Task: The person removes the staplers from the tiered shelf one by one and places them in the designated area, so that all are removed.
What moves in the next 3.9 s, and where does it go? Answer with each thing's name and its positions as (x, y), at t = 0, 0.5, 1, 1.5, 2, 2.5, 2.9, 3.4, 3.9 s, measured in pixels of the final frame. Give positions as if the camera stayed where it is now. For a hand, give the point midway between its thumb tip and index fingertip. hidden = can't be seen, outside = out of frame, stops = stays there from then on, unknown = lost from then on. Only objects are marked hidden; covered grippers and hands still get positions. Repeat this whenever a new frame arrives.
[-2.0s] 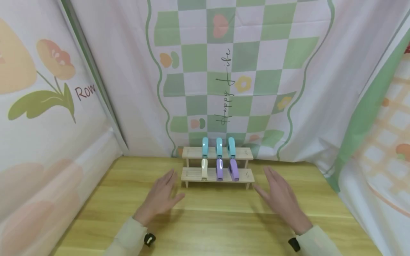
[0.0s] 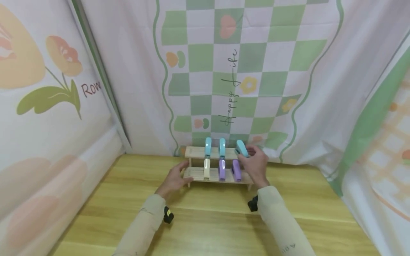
light blue stapler: (242, 149) (263, 150) (272, 162) (271, 169) (270, 170) stops
right hand: (251, 151) (272, 151) (281, 165) (279, 171) (280, 174) (265, 153) (237, 146) (229, 147) (237, 149)

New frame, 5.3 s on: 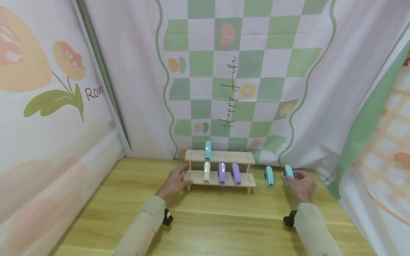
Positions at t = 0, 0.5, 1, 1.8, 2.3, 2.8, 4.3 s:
light blue stapler: (208, 150) (208, 150) (208, 150) (208, 150) (208, 149) (218, 149) (303, 169)
right hand: (298, 175) (295, 177) (286, 158) (223, 148) (215, 150) (226, 150) (313, 168)

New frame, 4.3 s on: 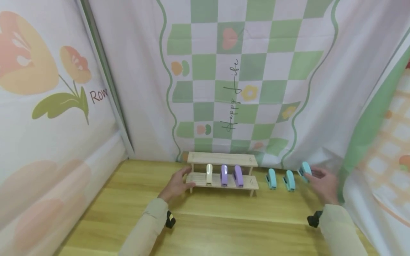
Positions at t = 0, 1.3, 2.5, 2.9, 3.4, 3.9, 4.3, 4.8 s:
light blue stapler: (306, 171) hidden (307, 181) stops
purple stapler: (238, 176) (238, 176) (239, 175) (241, 177) (262, 185) (281, 198) stops
right hand: (315, 170) (303, 170) (247, 173) (250, 175) (270, 182) (289, 196) (289, 198) (287, 187)

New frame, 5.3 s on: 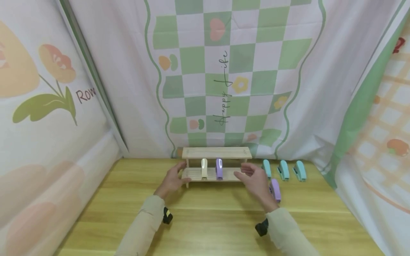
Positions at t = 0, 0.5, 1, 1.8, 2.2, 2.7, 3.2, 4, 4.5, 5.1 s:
purple stapler: (219, 169) (219, 169) (219, 168) (244, 177) (277, 181) (296, 187) (294, 190) stops
right hand: (247, 168) (229, 167) (228, 167) (253, 176) (286, 181) (305, 186) (304, 187) (278, 173) (226, 170) (211, 167)

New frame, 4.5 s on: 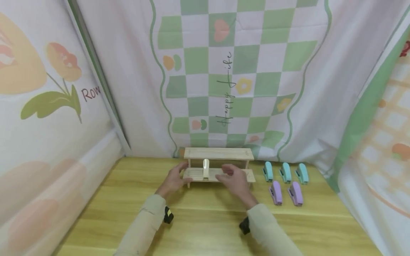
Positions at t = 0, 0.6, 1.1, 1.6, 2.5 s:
cream stapler: (206, 169) (205, 167) (222, 176) (264, 189) (316, 195)
right hand: (228, 171) (213, 168) (230, 176) (272, 188) (326, 189)

